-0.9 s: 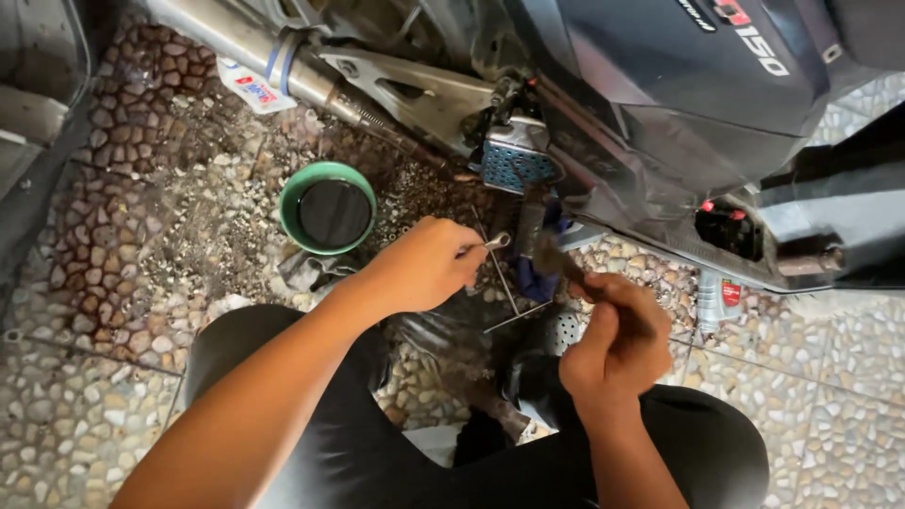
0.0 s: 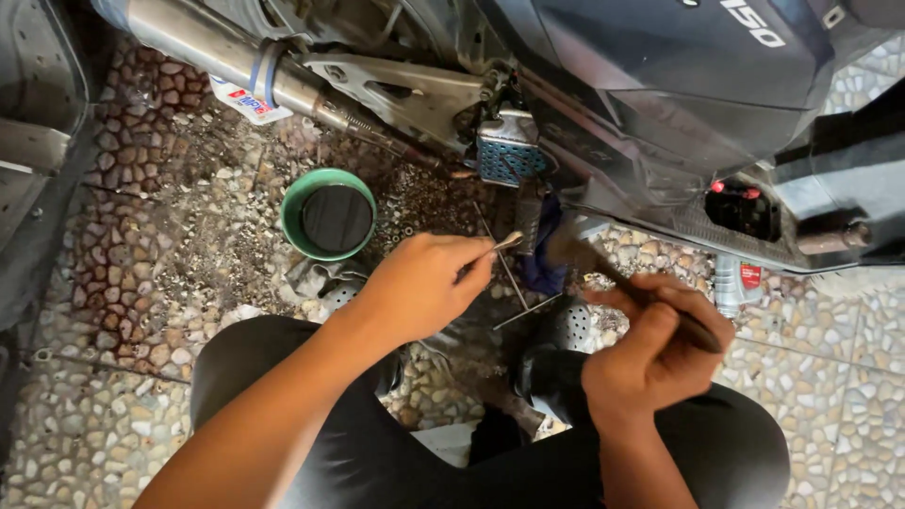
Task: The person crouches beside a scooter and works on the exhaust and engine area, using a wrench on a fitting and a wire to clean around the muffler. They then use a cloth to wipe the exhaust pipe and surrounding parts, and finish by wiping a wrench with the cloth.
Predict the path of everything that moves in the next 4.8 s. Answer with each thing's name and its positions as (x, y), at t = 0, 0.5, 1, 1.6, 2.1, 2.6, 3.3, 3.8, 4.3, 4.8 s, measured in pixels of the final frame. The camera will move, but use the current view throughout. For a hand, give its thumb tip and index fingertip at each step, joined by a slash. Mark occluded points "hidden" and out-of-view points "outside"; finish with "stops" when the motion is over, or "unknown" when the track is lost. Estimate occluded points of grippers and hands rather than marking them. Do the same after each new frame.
small silver combination wrench: (493, 249) (500, 239) (499, 234) (459, 228) (449, 248) (453, 258) (467, 240) (494, 227) (525, 265) (534, 299)
dark-handled hammer: (629, 288) (634, 291) (593, 280) hidden hidden hidden hidden hidden hidden hidden
dark blue cloth: (544, 254) (544, 254) (544, 254) (544, 254) (565, 192) (552, 199) (572, 190) (501, 263) (521, 212) (532, 241)
left hand: (489, 263)/(494, 257) (495, 252)/(498, 233) (474, 249)/(489, 228) (450, 238)/(457, 231) (441, 254)/(442, 254) (437, 270)/(447, 259) (454, 250)/(458, 248) (492, 240)/(499, 233) (513, 281)/(523, 268) (526, 306)/(538, 298)
right hand: (659, 303)/(677, 290) (684, 309)/(691, 301) (649, 290)/(655, 275) (512, 283)/(521, 285) (533, 261)/(565, 263) (537, 245)/(549, 243) (555, 268)/(555, 268) (609, 265)/(593, 245) (555, 281)/(561, 241) (559, 318)/(552, 276)

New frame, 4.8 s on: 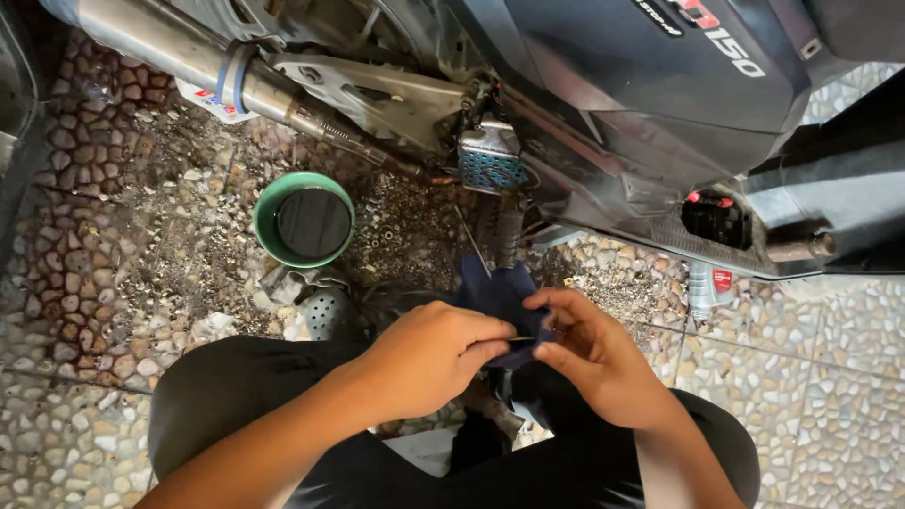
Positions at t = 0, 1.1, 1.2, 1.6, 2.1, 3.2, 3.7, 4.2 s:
small silver combination wrench: (511, 339) (510, 306) (519, 310) (515, 311) (515, 306) (455, 269) (458, 269) (504, 289)
dark blue cloth: (503, 304) (529, 299) (527, 298) (512, 298) (521, 290) (479, 321) (484, 310) (464, 272)
left hand: (503, 349)/(514, 338) (500, 320)/(508, 309) (503, 326)/(515, 307) (507, 324)/(514, 314) (508, 319)/(518, 312) (459, 265)/(462, 255) (459, 257)/(464, 249) (496, 306)/(487, 305)
right hand: (537, 352)/(529, 308) (589, 314)/(579, 278) (566, 320)/(570, 280) (551, 315)/(553, 278) (547, 306)/(553, 274) (502, 325)/(508, 288) (501, 316)/(505, 288) (533, 275)/(516, 273)

